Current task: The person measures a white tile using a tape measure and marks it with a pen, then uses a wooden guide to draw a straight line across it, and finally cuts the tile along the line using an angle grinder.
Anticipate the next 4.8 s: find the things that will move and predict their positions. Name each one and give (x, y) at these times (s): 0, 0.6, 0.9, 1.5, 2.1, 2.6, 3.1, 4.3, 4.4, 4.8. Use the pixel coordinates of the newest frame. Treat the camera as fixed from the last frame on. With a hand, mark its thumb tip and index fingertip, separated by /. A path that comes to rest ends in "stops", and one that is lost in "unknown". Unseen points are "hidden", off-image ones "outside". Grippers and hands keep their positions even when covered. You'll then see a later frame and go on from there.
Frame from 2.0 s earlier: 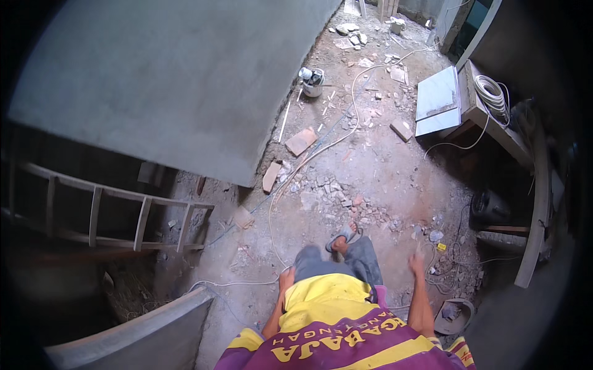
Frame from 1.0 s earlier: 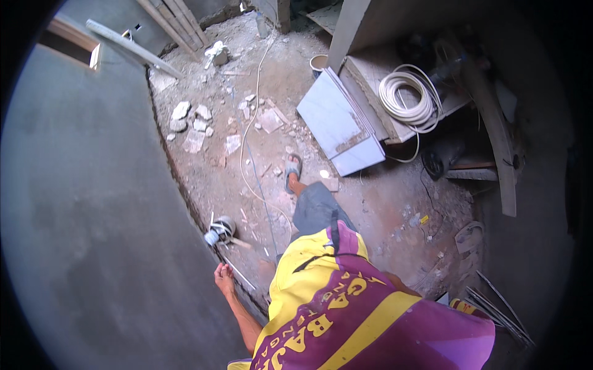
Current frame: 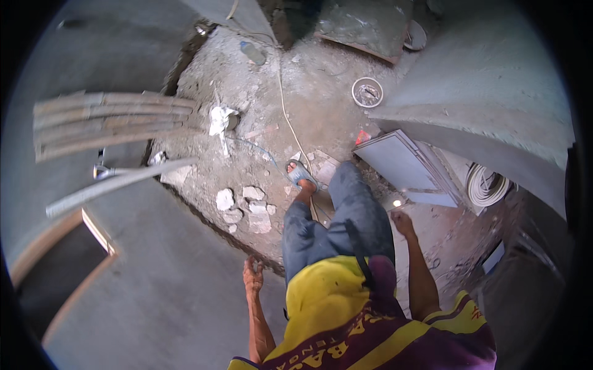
black marker pen with white cap: hidden hidden hidden (339, 131) (349, 266) (408, 334) hidden (504, 303) (508, 296) (532, 257)
left hand: (259, 264)/(251, 257) (369, 172)/(341, 160) (372, 164)/(346, 150) (315, 154)/(319, 156) (366, 250)/(368, 245) (403, 329)/(400, 325) (443, 325)/(441, 326) (503, 294)/(503, 292) (506, 288)/(506, 287) (532, 246)/(530, 246)
right hand: (391, 215)/(391, 213) (358, 110)/(361, 110) (363, 104)/(362, 104) (345, 142)/(338, 148) (350, 273)/(341, 263) (410, 339)/(412, 334) (441, 328)/(438, 325) (507, 307)/(506, 304) (510, 300)/(509, 297) (535, 260)/(533, 259)

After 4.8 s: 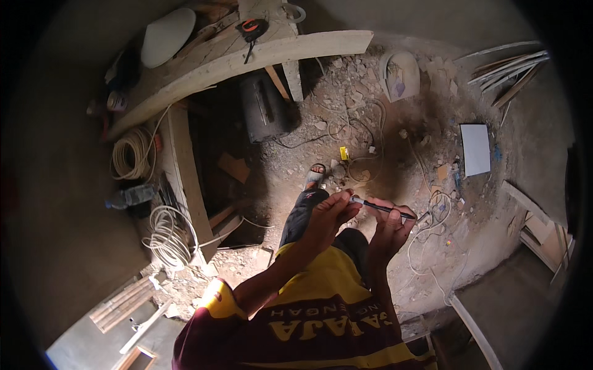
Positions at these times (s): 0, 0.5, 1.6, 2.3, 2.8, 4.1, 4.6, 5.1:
black marker pen with white cap: (383, 208) (410, 153) (466, 263) (519, 202) (538, 193) (522, 163) (497, 139) (491, 129)
orange and black tape measure: (252, 28) (252, 28) (463, 169) (513, 196) (520, 175) (507, 170) (473, 142) (464, 127)
left hand: (342, 199)/(351, 195) (336, 96)/(336, 98) (464, 155)/(462, 159) (518, 201)/(517, 191) (528, 178)/(525, 175) (513, 167)/(511, 166) (477, 142)/(475, 142) (468, 127)/(464, 127)
right hand: (398, 210)/(396, 207) (418, 149)/(411, 148) (467, 257)/(464, 259) (519, 198)/(514, 198) (537, 190)/(536, 191) (520, 162)/(518, 162) (494, 135)/(492, 135) (487, 127)/(486, 127)

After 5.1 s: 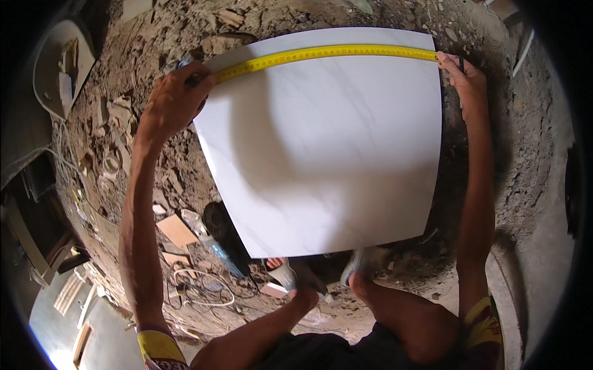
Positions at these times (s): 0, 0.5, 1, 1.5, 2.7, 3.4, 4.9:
black marker pen with white cap: (461, 67) (452, 62) (442, 63) (368, 43) (325, 19) (322, 19) (437, 240)
orange and black tape measure: (194, 85) (189, 95) (177, 98) (174, 113) (170, 115) (170, 113) (232, 258)
left hand: (212, 77)/(209, 78) (203, 88)/(201, 90) (194, 87)/(191, 88) (186, 92)/(183, 93) (185, 95)/(181, 96) (187, 94)/(181, 97) (243, 250)/(240, 251)
right hand: (440, 56)/(439, 58) (435, 52)/(431, 53) (440, 22)/(428, 11) (316, 27)/(311, 26) (297, 31)/(315, 38) (294, 34)/(316, 41) (428, 221)/(431, 213)

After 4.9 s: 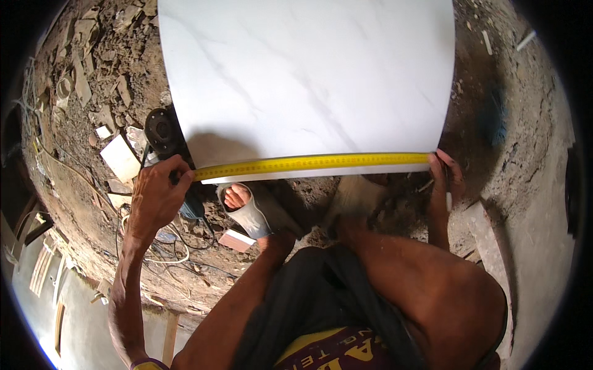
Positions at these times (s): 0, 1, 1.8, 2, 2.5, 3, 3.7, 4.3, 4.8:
black marker pen with white cap: (448, 185) (378, 169) (362, 158) (361, 157) (359, 159) (357, 161) (425, 196) outside hidden
orange and black tape measure: (174, 179) (184, 171) (176, 178) (176, 178) (178, 178) (178, 179) (221, 184) (174, 115) (110, 83)
left hand: (191, 172)/(188, 174) (203, 168)/(198, 172) (197, 171)/(190, 176) (196, 171)/(189, 176) (197, 170)/(191, 175) (197, 170)/(191, 175) (226, 194)/(225, 189) (145, 160)/(127, 90) (95, 89)/(70, 89)
right hand: (437, 159)/(440, 151) (346, 160)/(347, 153) (324, 152)/(337, 155) (323, 151)/(336, 156) (320, 153)/(337, 156) (318, 153)/(334, 157) (417, 158)/(414, 148) outside unknown

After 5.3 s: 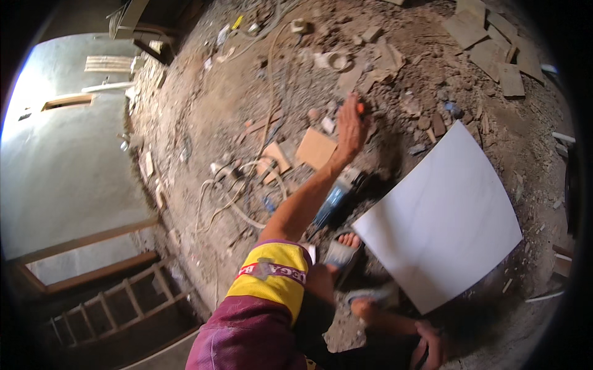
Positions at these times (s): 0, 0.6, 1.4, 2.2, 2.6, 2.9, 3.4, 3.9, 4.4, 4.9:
black marker pen with white cap: hidden outside (132, 253) (163, 188) (169, 190) (165, 192) (113, 180) (73, 194) (55, 226) (39, 250)
long thin wooden strip: hidden (164, 186) (164, 186) (164, 186) (164, 177) (160, 175) (119, 175) (78, 181) (58, 208) (45, 219)
left hand: (368, 118)/(355, 93) outside (122, 298)/(127, 296) unknown
right hand: (428, 333)/(422, 327) outside (131, 244)/(137, 245) (161, 189)/(166, 186) (168, 192)/(170, 188) (165, 191)/(166, 189) (117, 180)/(119, 182) (76, 192)/(78, 193) (55, 221)/(61, 219) (43, 247)/(40, 244)

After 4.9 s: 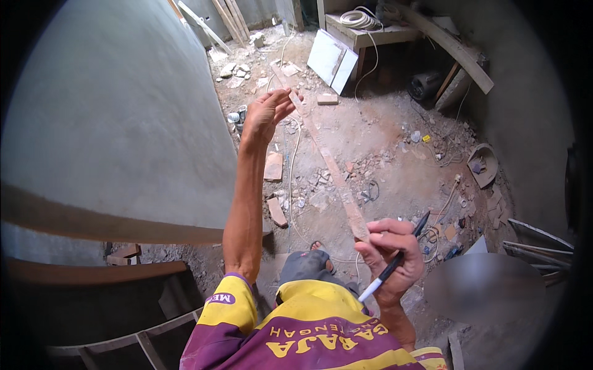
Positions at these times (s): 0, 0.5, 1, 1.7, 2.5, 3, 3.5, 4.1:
black marker pen with white cap: (395, 260) outside outside (397, 335) (448, 353) (476, 332) (470, 304) (459, 288)
long thin wooden strip: (322, 148) (324, 221) (312, 250) (421, 270) (489, 299) (502, 293) (491, 275) (475, 266)
left hand: (284, 88)/(288, 88) (267, 124)/(273, 123) (261, 145)/(269, 140) (431, 219)/(431, 215) (508, 274)/(508, 263) (515, 273)/(515, 268) (505, 258)/(507, 254) (486, 251)/(488, 248)
right hand: (351, 252)/(377, 235) outside outside (402, 324)/(404, 320) (451, 346)/(453, 345) (477, 327)/(477, 326) (471, 300)/(470, 300) (458, 285)/(459, 285)

